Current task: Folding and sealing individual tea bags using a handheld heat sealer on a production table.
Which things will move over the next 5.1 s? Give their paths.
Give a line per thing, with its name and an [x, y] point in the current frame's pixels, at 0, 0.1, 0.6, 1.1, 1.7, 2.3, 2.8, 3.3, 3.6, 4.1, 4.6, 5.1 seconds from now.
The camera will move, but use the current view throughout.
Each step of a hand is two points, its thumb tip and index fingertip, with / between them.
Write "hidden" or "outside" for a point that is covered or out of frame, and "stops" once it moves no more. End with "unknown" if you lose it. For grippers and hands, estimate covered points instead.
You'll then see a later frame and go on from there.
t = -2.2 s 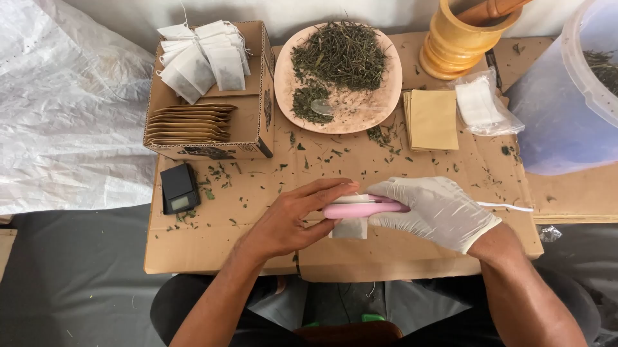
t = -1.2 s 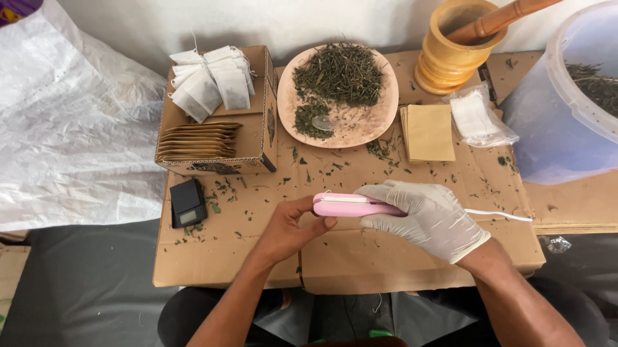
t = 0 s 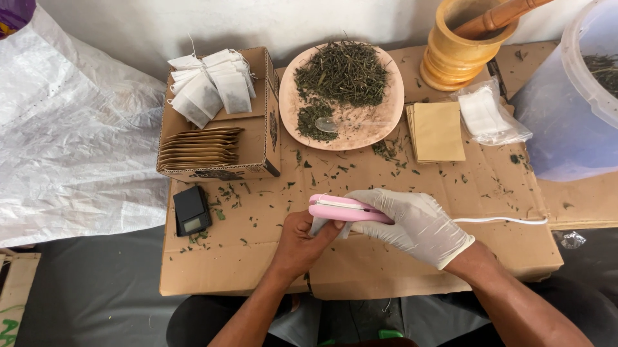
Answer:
pink handheld heat sealer: [351, 209] [350, 209] [347, 207] [346, 209] [346, 209] [358, 188] [366, 187] [364, 184] [363, 189] [365, 188] [364, 187] [360, 188]
white tea bag: [330, 227] [329, 227] [325, 224] [325, 224] [322, 221] [331, 202] [335, 199] [337, 201] [334, 205] [336, 204] stops
left hand: [340, 221]/[342, 229] [340, 221]/[342, 230] [341, 215]/[345, 225] [343, 215]/[340, 231] [341, 218]/[347, 217] [331, 203]/[331, 192] [326, 201]/[326, 189] [330, 201]/[328, 190] [324, 196]/[327, 196] [328, 200]/[327, 195] [339, 208]/[337, 194] [347, 216]/[344, 201]
right hand: [355, 228]/[352, 197] [354, 227]/[349, 197] [351, 224]/[347, 194] [349, 225]/[346, 196] [347, 226]/[344, 195] [360, 201]/[351, 185] [371, 195]/[357, 186] [370, 198]/[359, 184] [367, 203]/[361, 180] [367, 203]/[364, 178] [366, 205]/[361, 181] [359, 205]/[354, 184]

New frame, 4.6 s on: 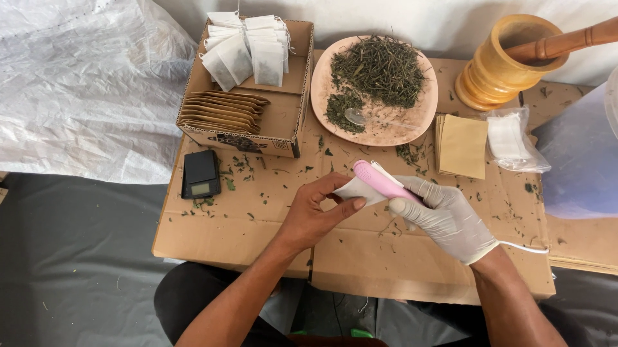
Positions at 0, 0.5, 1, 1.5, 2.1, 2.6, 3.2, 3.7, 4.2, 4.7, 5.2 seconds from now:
left hand: [365, 201]/[364, 187] [369, 211]/[367, 196] [369, 213]/[367, 200] [372, 211]/[370, 205] [378, 219]/[375, 205] [354, 195]/[361, 188] [354, 191]/[359, 187] [355, 194]/[353, 188] [350, 189]/[353, 189] [355, 191]/[362, 186] [357, 196]/[362, 189]

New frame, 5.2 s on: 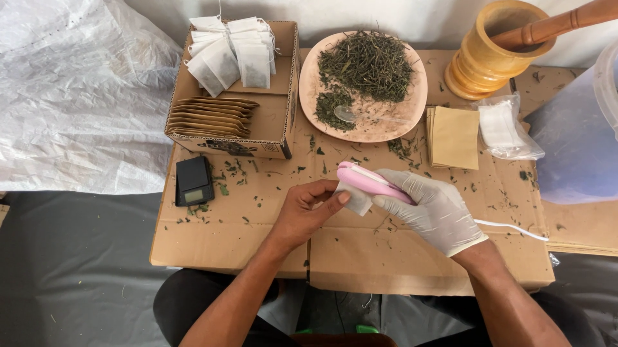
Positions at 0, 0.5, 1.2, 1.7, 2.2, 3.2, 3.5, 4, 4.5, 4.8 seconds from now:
pink handheld heat sealer: [376, 183] [373, 186] [376, 192] [381, 197] [384, 203] [372, 193] [392, 183] [382, 181] [381, 181] [390, 184]
white tea bag: [354, 199] [351, 200] [350, 202] [350, 203] [350, 204] [341, 191] [316, 172] [312, 169] [317, 171] [320, 165]
left hand: [348, 195]/[353, 187] [345, 199]/[346, 194] [346, 199]/[345, 197] [348, 201]/[348, 195] [350, 204]/[349, 200] [343, 197]/[343, 195] [314, 182]/[317, 168] [312, 173]/[311, 165] [319, 174]/[319, 170] [319, 169]/[320, 167]
right hand: [376, 201]/[379, 174] [375, 204]/[377, 176] [373, 208]/[375, 181] [369, 204]/[370, 179] [369, 204]/[372, 180] [369, 204]/[372, 173] [400, 195]/[395, 157] [380, 198]/[384, 167] [373, 198]/[380, 165] [376, 197]/[387, 162]

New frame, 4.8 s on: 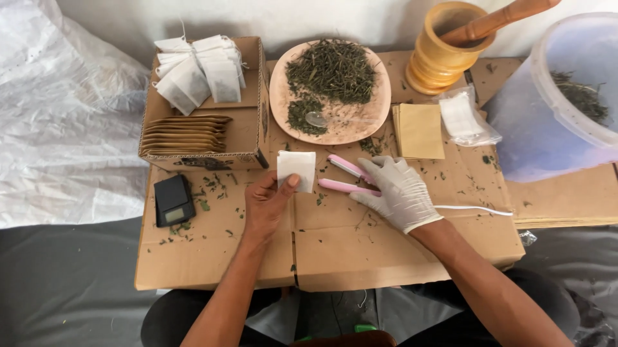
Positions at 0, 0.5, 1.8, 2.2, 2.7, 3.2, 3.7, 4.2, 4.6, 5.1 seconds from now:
white tea bag: [295, 171] [306, 150] [289, 162] [309, 180] [309, 192] [306, 195] [295, 196] [384, 129] [348, 209] [349, 219]
brown paper envelope: [421, 131] [421, 131] [398, 144] [351, 178] [332, 212] [321, 213] [310, 216] [283, 192] [313, 203] [321, 204]
left hand: [295, 175]/[296, 173] [307, 155]/[309, 154] [287, 172]/[293, 162] [305, 193]/[311, 180] [304, 203]/[307, 194] [303, 208]/[304, 198] [298, 204]/[301, 196] [258, 184]/[267, 185] [302, 199]/[300, 201] [327, 194]/[312, 201]
right hand: [354, 196]/[361, 161] [422, 166]/[419, 139] [431, 124]/[421, 130] [371, 156]/[348, 157] [351, 168]/[330, 173] [310, 197]/[293, 158] [304, 192]/[292, 192] [379, 130]/[370, 114] [329, 195]/[328, 190] [332, 203]/[338, 203]

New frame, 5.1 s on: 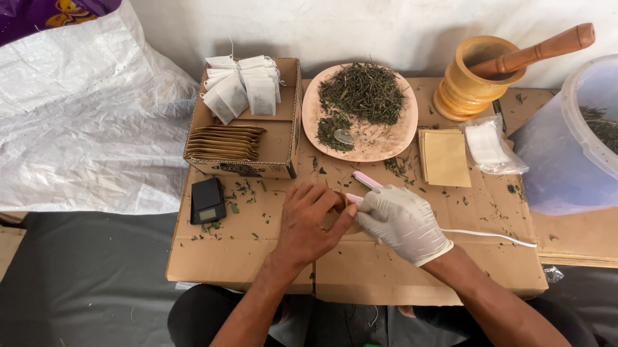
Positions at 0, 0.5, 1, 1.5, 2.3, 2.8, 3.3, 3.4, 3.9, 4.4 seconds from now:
brown paper envelope: [346, 216] [350, 225] [359, 227] [352, 229] [346, 206] [351, 211] [356, 210] [354, 210] [361, 221] [361, 230]
left hand: [355, 206]/[340, 212] [347, 209]/[341, 218] [363, 223]/[356, 225] [375, 239]/[365, 220] [323, 190]/[311, 157] [327, 195]/[333, 167] [328, 200]/[328, 168] [326, 199]/[324, 167] [334, 203]/[334, 172] [369, 252]/[375, 203]
right hand: [356, 216]/[363, 216] [343, 216]/[348, 222] [367, 229]/[364, 220] [367, 244]/[367, 240] [362, 220]/[358, 217] [359, 230]/[355, 223] [362, 225]/[360, 213] [365, 228]/[361, 211] [364, 227]/[360, 209] [371, 232]/[363, 210]

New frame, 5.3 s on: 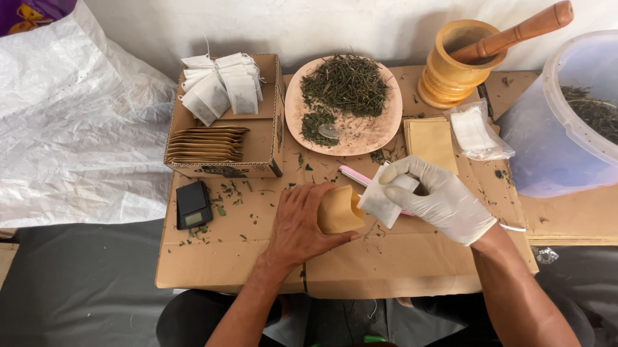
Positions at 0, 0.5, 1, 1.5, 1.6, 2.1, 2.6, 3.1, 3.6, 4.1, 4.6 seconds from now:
white tea bag: [385, 198] [373, 189] [366, 184] [360, 183] [359, 181] [363, 183] [352, 193] [350, 196] [349, 201] [348, 211] hidden
brown paper envelope: [339, 210] [342, 210] [339, 206] [335, 199] [333, 198] [337, 199] [328, 199] [330, 204] [330, 207] [335, 212] [343, 191]
left hand: [356, 237]/[336, 183] [359, 239]/[334, 183] [359, 234]/[329, 178] [352, 222]/[321, 177] [350, 220]/[320, 176] [353, 220]/[325, 178] [350, 215]/[322, 179] [344, 217]/[324, 185] [343, 216]/[325, 191] [350, 221]/[334, 197] [296, 192]/[308, 164]
right hand: [387, 187]/[384, 173] [373, 184]/[373, 173] [363, 185]/[363, 174] [358, 186]/[360, 166] [357, 191]/[373, 141] [357, 198]/[365, 188] [351, 201]/[348, 188] [347, 208]/[341, 192] [339, 212]/[336, 191] [330, 231]/[323, 210] [365, 202]/[352, 189]

